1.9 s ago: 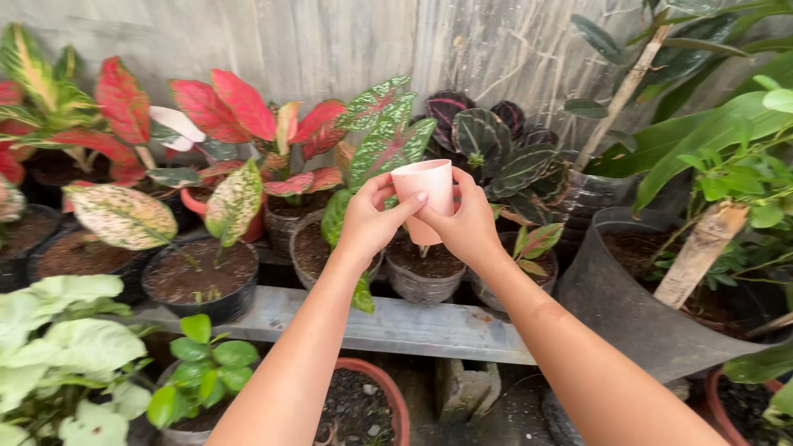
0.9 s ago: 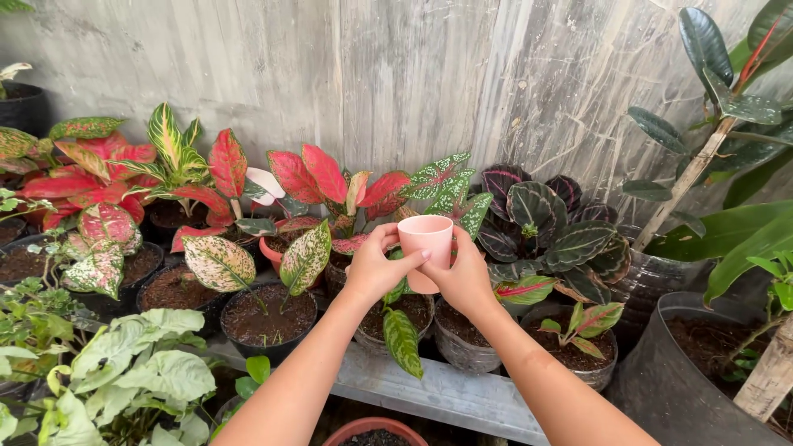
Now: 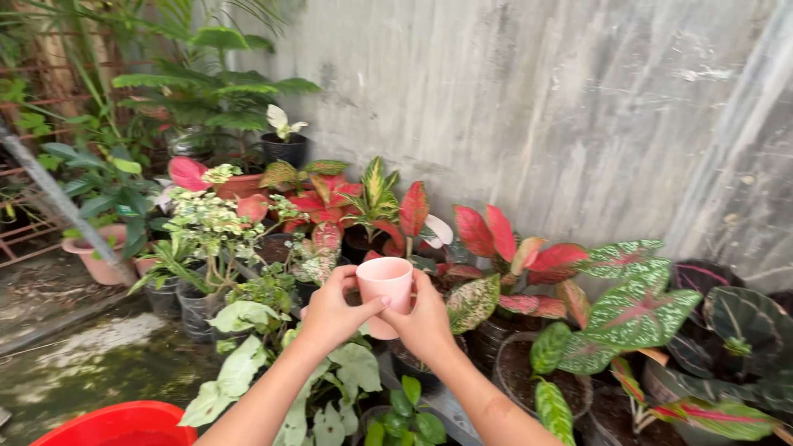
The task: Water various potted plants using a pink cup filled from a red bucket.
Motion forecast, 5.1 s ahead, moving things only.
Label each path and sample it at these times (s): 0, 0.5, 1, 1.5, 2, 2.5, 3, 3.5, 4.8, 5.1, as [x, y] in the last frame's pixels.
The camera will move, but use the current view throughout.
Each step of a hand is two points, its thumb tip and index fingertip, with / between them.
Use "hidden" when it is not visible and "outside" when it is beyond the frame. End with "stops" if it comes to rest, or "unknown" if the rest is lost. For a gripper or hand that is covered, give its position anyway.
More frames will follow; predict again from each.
pink plastic cup: [385, 295] [182, 374] outside outside outside outside outside [156, 376] [499, 291] [525, 290]
left hand: [386, 302]/[357, 269] [177, 382]/[142, 345] outside/[46, 444] outside outside outside outside [155, 390]/[137, 353] [504, 294]/[479, 265] [532, 289]/[504, 263]
right hand: [375, 305]/[405, 269] [166, 391]/[209, 338] outside/[123, 433] outside outside outside outside [138, 396]/[179, 352] [481, 308]/[523, 272] [511, 305]/[549, 270]

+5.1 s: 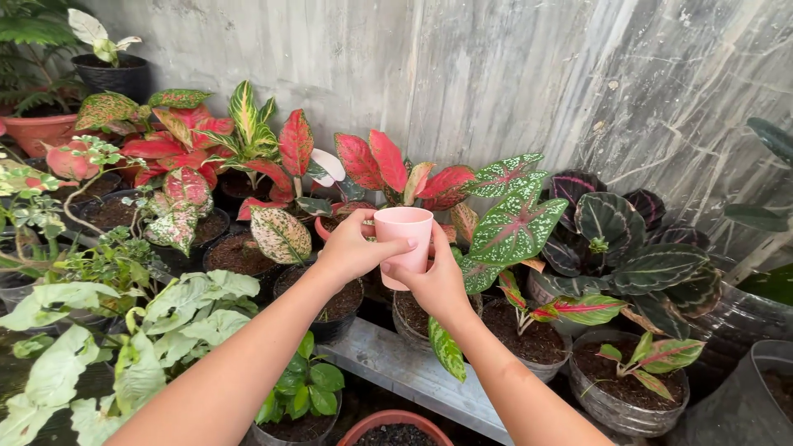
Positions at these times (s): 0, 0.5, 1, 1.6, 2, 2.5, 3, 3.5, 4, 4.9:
pink plastic cup: [403, 245] [459, 210] [454, 200] [457, 199] [455, 201] [454, 201] [454, 198] [451, 198] [456, 199] [474, 236]
left hand: [408, 244]/[378, 217] [455, 199]/[428, 176] [429, 198]/[431, 180] [446, 197]/[437, 194] [445, 199]/[437, 198] [443, 200]/[437, 205] [442, 197]/[438, 202] [439, 194]/[438, 197] [445, 199]/[439, 203] [430, 245]/[440, 225]
right hand: [385, 269]/[426, 217] [441, 224]/[482, 189] [440, 211]/[470, 184] [444, 210]/[470, 189] [443, 212]/[468, 194] [442, 210]/[461, 196] [441, 208]/[468, 194] [441, 209]/[460, 185] [443, 214]/[470, 184] [469, 251]/[489, 218]

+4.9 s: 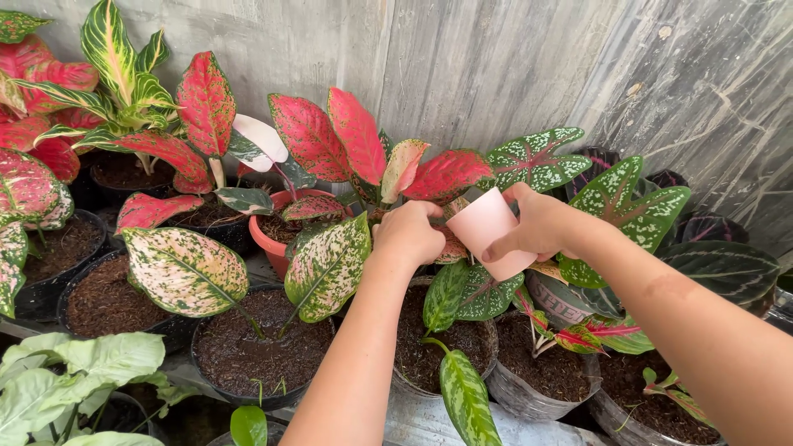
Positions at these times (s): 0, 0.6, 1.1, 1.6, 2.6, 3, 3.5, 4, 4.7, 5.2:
pink plastic cup: [489, 233] [464, 218] [459, 226] [452, 207] [451, 217] [455, 216] [456, 190] [455, 181] [378, 233] [176, 325]
left hand: [428, 245]/[437, 213] [408, 237]/[416, 204] [408, 234]/[408, 203] [401, 221]/[408, 198] [400, 253]/[412, 214] [409, 252]/[414, 217] [439, 192]/[407, 176] [446, 188]/[431, 174] [372, 251]/[349, 219] [167, 375]/[118, 311]
right hand: [489, 259]/[506, 203] [458, 239]/[488, 185] [463, 247]/[470, 187] [442, 228]/[475, 172] [449, 237]/[466, 187] [454, 237]/[469, 187] [446, 209]/[480, 158] [454, 201]/[476, 153] [381, 266]/[395, 190] [181, 382]/[192, 247]

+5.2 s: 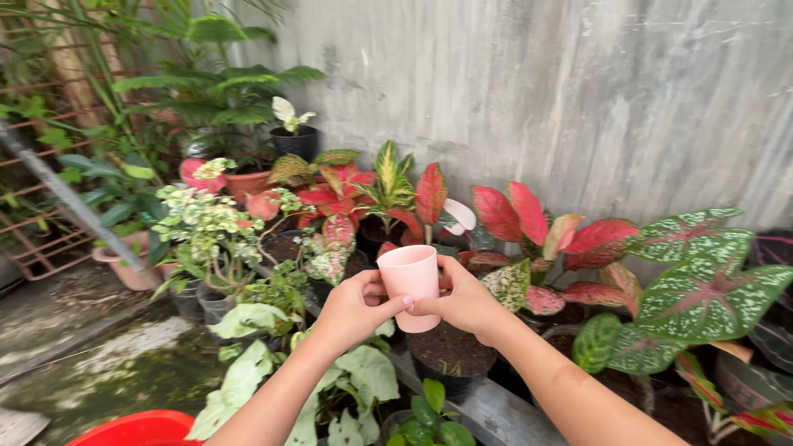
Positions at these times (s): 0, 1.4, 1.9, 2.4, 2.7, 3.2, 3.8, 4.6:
pink plastic cup: [411, 287] outside outside outside outside outside [210, 427] [358, 356]
left hand: [407, 302]/[390, 277] outside outside outside outside outside [209, 445]/[192, 409] [351, 357]/[333, 335]
right hand: [411, 308]/[424, 259] outside outside outside outside outside outside/[238, 415] [345, 386]/[365, 329]

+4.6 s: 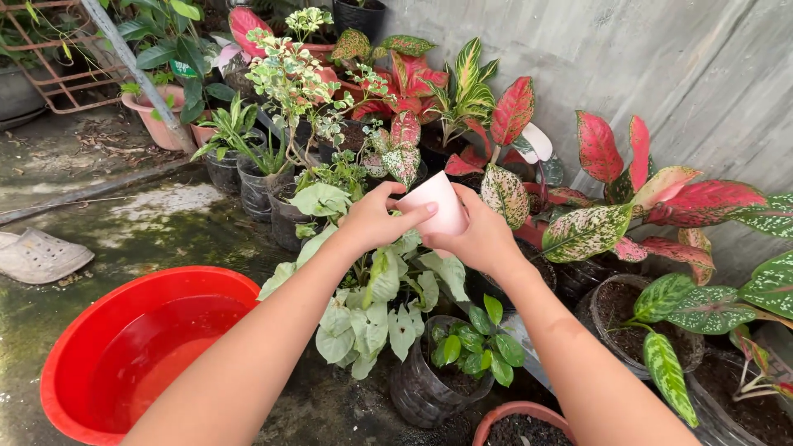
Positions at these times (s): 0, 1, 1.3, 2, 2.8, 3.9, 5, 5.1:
pink plastic cup: [436, 213] [436, 210] [439, 207] [442, 198] [430, 190] [217, 277] [205, 375] [208, 374]
left hand: [432, 212]/[398, 188] [432, 210]/[416, 214] [433, 206]/[420, 212] [432, 195]/[425, 204] [426, 188]/[416, 177] [220, 297]/[202, 279] [223, 356]/[193, 337] [226, 355]/[196, 340]
right hand: [426, 242]/[450, 185] [432, 240]/[447, 188] [436, 238]/[450, 181] [439, 229]/[451, 173] [420, 218]/[453, 173] [219, 305]/[241, 255] [203, 363]/[231, 376] [210, 363]/[234, 373]

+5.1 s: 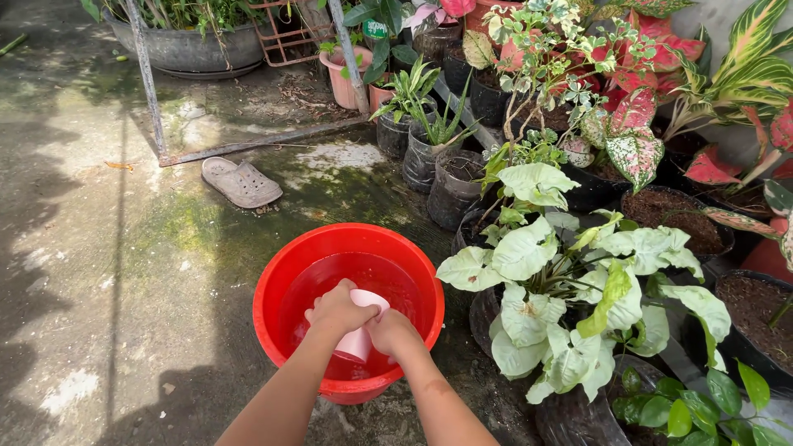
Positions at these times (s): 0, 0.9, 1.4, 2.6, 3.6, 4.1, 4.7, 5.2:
pink plastic cup: [359, 325] [380, 266] [404, 217] outside outside outside outside outside
left hand: [379, 314]/[354, 290] [389, 279]/[362, 230] [415, 227]/[381, 170] outside outside outside outside outside
right hand: [364, 316]/[377, 331] [371, 285]/[399, 261] [396, 235]/[421, 208] outside outside outside outside outside

